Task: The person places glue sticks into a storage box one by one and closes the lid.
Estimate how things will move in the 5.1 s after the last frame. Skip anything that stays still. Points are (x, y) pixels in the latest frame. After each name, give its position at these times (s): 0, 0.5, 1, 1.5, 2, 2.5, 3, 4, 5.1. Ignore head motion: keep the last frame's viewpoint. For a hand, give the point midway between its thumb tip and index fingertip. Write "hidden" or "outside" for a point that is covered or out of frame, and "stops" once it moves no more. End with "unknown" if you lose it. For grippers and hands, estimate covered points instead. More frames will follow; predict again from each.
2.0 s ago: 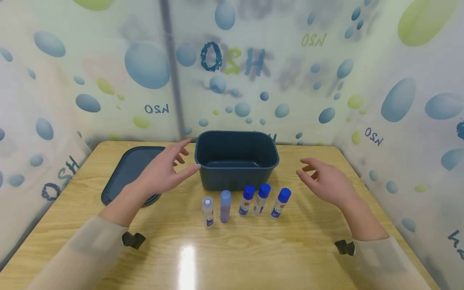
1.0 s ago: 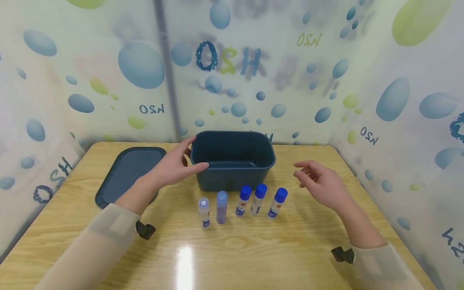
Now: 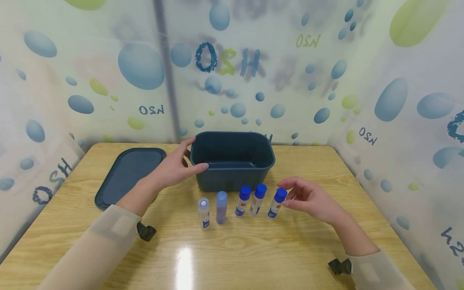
glue stick with blue cap: (277, 204) (277, 204) (277, 203) (287, 192) (297, 177) (291, 155) (268, 141) (235, 142) (220, 149)
right hand: (277, 195) (276, 200) (276, 199) (286, 188) (297, 171) (290, 148) (268, 132) (232, 133) (217, 142)

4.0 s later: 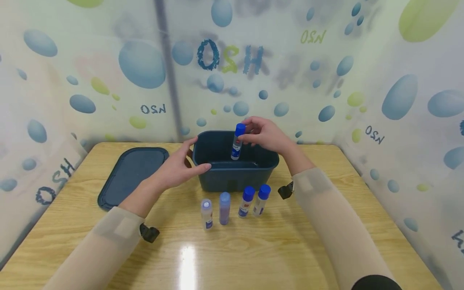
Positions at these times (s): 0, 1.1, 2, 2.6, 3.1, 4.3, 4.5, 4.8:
glue stick with blue cap: (238, 142) (222, 149) (218, 153) stops
right hand: (235, 133) (219, 141) (215, 145) (214, 145) (214, 144) (232, 130) (239, 135) (249, 146)

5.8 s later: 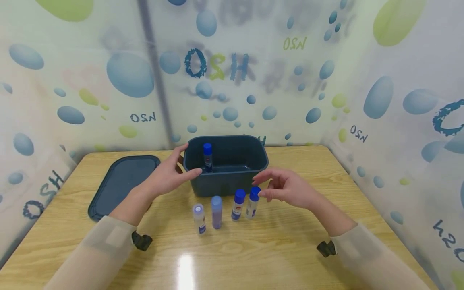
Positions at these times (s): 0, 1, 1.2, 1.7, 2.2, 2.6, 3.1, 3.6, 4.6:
glue stick with blue cap: (253, 202) (253, 203) (253, 202) (254, 203) (261, 197) (262, 187) (258, 168) (252, 149) (233, 140)
right hand: (253, 189) (249, 200) (249, 200) (251, 201) (257, 195) (260, 185) (256, 165) (250, 146) (231, 132)

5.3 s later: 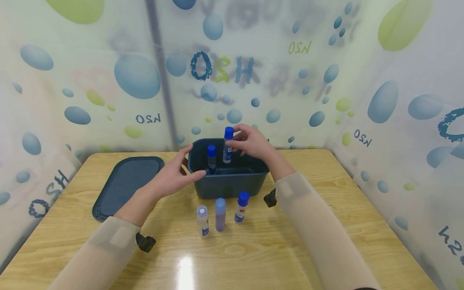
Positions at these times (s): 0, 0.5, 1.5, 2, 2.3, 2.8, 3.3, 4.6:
glue stick with blue cap: (228, 145) (227, 151) (226, 158) stops
right hand: (224, 138) (222, 146) (222, 154) (222, 152) (221, 149) (223, 138) (232, 139) (247, 189)

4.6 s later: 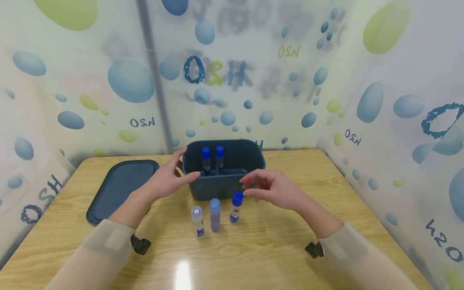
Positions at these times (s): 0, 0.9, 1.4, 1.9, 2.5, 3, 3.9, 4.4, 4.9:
glue stick with blue cap: (236, 208) (236, 207) (236, 207) (238, 207) (245, 197) (249, 177) (249, 144) (243, 146) (235, 151)
right hand: (240, 189) (231, 203) (231, 203) (232, 204) (241, 191) (248, 168) (248, 134) (240, 135) (232, 141)

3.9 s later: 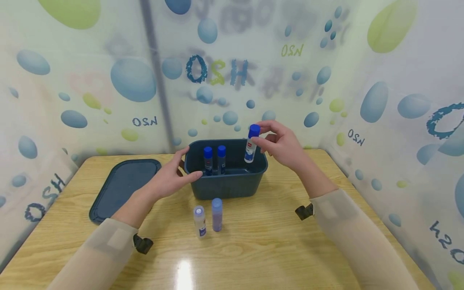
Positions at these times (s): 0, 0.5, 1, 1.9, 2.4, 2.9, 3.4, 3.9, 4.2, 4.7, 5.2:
glue stick with blue cap: (252, 143) (245, 146) (237, 151) (236, 156) stops
right hand: (250, 133) (242, 134) (234, 141) (233, 147) stops

